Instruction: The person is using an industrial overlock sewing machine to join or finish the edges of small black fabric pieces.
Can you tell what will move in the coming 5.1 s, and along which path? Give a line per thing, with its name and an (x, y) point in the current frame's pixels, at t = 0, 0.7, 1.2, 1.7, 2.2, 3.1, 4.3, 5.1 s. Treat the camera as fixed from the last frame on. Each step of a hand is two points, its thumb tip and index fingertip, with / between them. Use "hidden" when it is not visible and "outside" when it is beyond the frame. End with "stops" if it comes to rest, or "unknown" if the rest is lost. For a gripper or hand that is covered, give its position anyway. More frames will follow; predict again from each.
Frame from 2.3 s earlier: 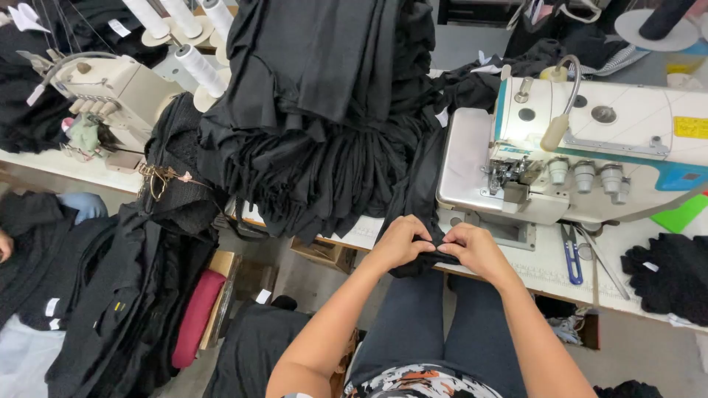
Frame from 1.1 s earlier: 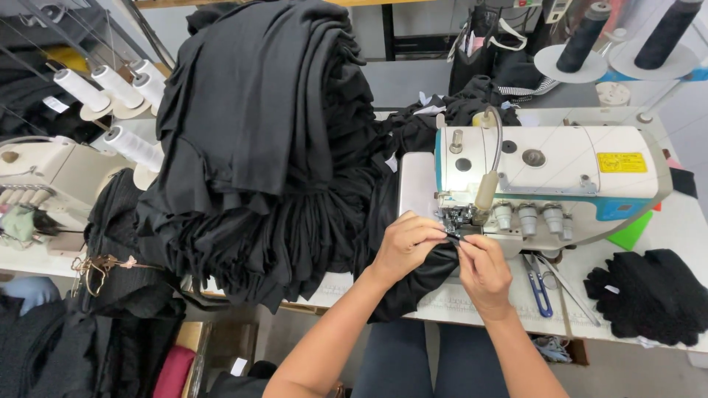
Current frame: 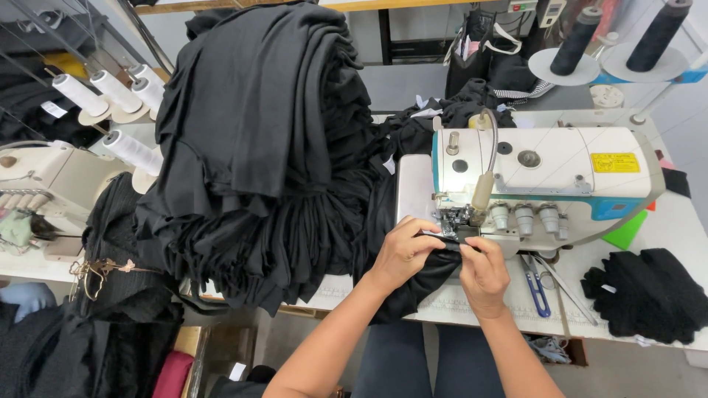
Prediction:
black fabric garment: (418, 281) (415, 279) (385, 283) (384, 301) (369, 289) (381, 272) (413, 269) (419, 272)
left hand: (435, 236)/(442, 247) (435, 234)/(440, 242) (437, 267)/(442, 275) (453, 336)/(455, 341) (407, 291)/(413, 291) (431, 292)/(435, 286) (441, 219)/(435, 206) (443, 222)/(434, 205)
right hand: (464, 242)/(463, 244) (459, 238)/(460, 243) (456, 264)/(463, 271) (468, 313)/(465, 309) (436, 292)/(435, 290) (441, 295)/(438, 282) (449, 247)/(451, 249) (448, 251)/(459, 255)

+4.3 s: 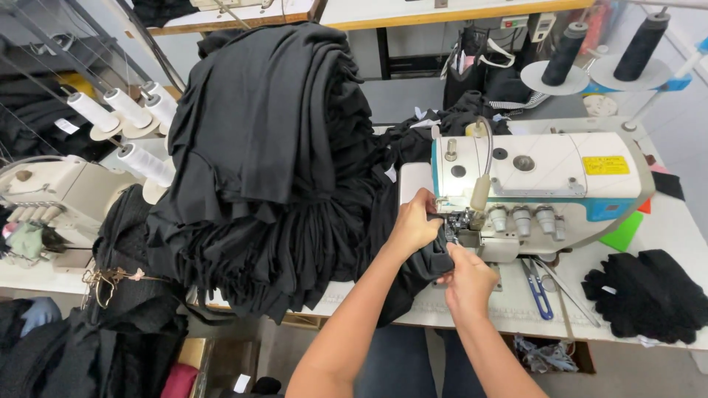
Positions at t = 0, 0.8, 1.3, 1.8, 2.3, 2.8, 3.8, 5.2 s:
black fabric garment: (414, 270) (419, 272) (407, 261) (406, 264) (407, 261) (409, 257) (403, 254) (397, 260)
left hand: (439, 221)/(433, 209) (441, 224)/(432, 208) (432, 256)/(446, 256) stops
right hand: (447, 248)/(450, 250) (447, 252)/(457, 256) (448, 261)/(452, 264) (447, 259)/(452, 260) (497, 311)/(491, 326) (613, 319)/(621, 313) (588, 127)/(595, 149) (446, 263)/(446, 266)

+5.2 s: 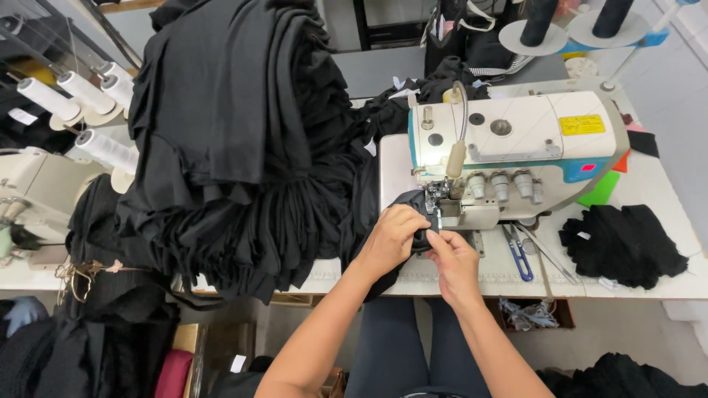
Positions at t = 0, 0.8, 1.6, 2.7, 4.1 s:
black fabric garment: (382, 232) (383, 231) (397, 223) (388, 225) (399, 225)
left hand: (412, 225)/(428, 228) (414, 229)/(430, 229) (412, 253)/(372, 199) (378, 235)/(380, 218) (396, 208)/(383, 195)
right hand: (430, 232)/(430, 235) (434, 239)/(428, 238) (436, 235)/(442, 232) (410, 240)/(410, 240) (425, 213)/(425, 212)

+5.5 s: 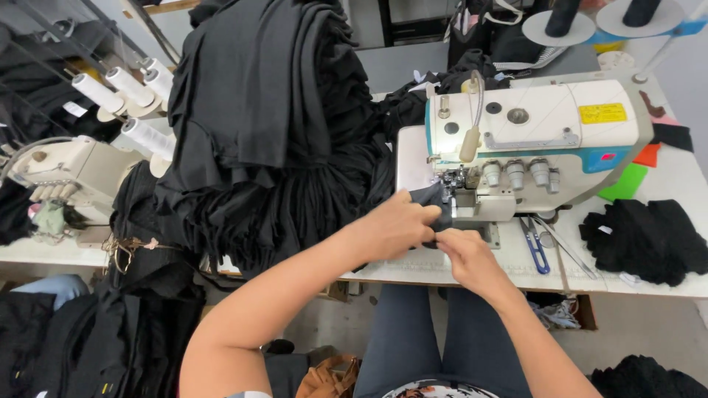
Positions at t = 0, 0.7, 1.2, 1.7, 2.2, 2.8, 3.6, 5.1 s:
black fabric garment: (420, 210) (407, 228) (390, 249) (388, 246) (383, 246) (373, 210) (395, 224) (400, 214)
left hand: (416, 241)/(417, 241) (411, 236)/(415, 230) (418, 218)/(421, 228) (397, 215)/(423, 222) (425, 217)/(425, 215) (426, 182)/(413, 189) (441, 227)/(418, 217) (434, 234)/(427, 224)
right hand: (440, 242)/(430, 247) (431, 245)/(424, 246) (435, 246)/(446, 255) (434, 239)/(428, 221) (444, 218)/(451, 198) (372, 231)/(379, 207) (434, 249)/(428, 250) (435, 237)/(429, 234)

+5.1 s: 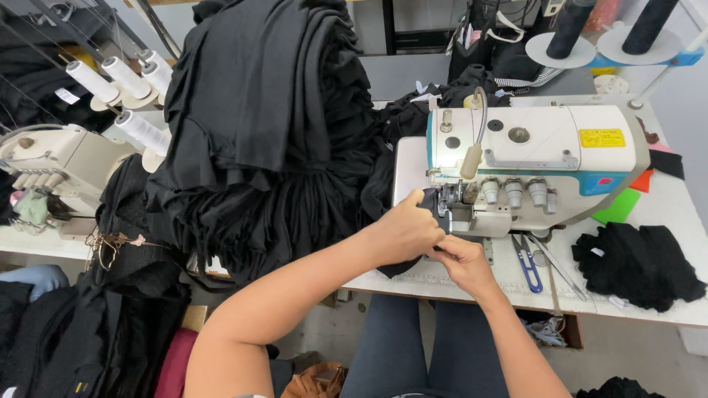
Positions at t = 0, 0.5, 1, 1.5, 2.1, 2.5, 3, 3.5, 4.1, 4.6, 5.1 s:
black fabric garment: (396, 227) (392, 221) (387, 220) (389, 222) (393, 218) (389, 221) (387, 199) (381, 200) (353, 239) (335, 248) (380, 214)
blue thread snips: (528, 264) (528, 264) (528, 264) (528, 264) (528, 264) (528, 264) (533, 259) (472, 246) (504, 257) (513, 273) (513, 273)
left hand: (429, 249)/(424, 239) (427, 248)/(427, 238) (439, 244)/(434, 244) (440, 224)/(434, 232) (434, 227)/(440, 230) (423, 232)/(438, 236) (432, 200)/(429, 191) (417, 212)/(416, 213) (289, 241)/(303, 230) (331, 264)/(309, 224) (358, 118)/(329, 74)
right hand: (430, 252)/(425, 249) (434, 244)/(427, 243) (443, 242)/(436, 227) (454, 257)/(453, 241) (462, 277)/(454, 268) (505, 277)/(497, 264) (533, 266)/(532, 272) (456, 257)/(474, 246) (501, 265)/(514, 259) (376, 274)/(385, 229) (422, 251)/(413, 255)

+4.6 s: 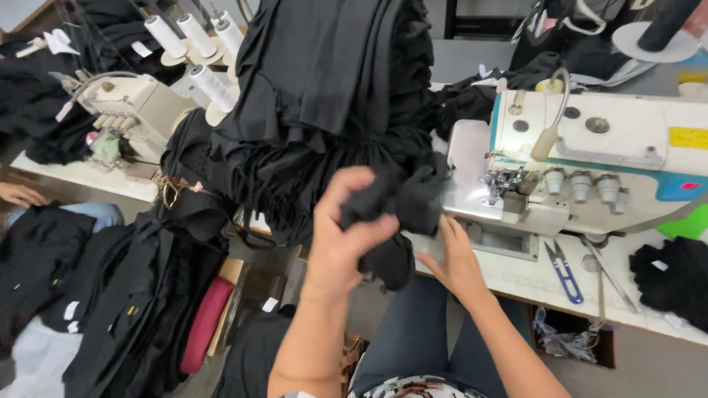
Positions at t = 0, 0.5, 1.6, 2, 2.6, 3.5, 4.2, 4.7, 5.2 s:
black fabric garment: (398, 210) (428, 194) (415, 215) (415, 209) (418, 197) (419, 195) (436, 237) (440, 254) (455, 249)
left hand: (392, 224)/(375, 184) (424, 92)/(403, 43) (417, 158)/(401, 125) (414, 254)/(417, 252) (425, 247)/(434, 228) (431, 235)/(426, 237) (394, 202)/(389, 205) (458, 251)/(453, 233) (450, 225)/(446, 213)
right hand: (416, 252)/(433, 209) (466, 237)/(455, 240) (427, 261)/(427, 260) (445, 242)/(439, 241) (434, 241)/(434, 241) (453, 235)/(449, 239) (478, 240)/(479, 235) (467, 253)/(465, 248) outside

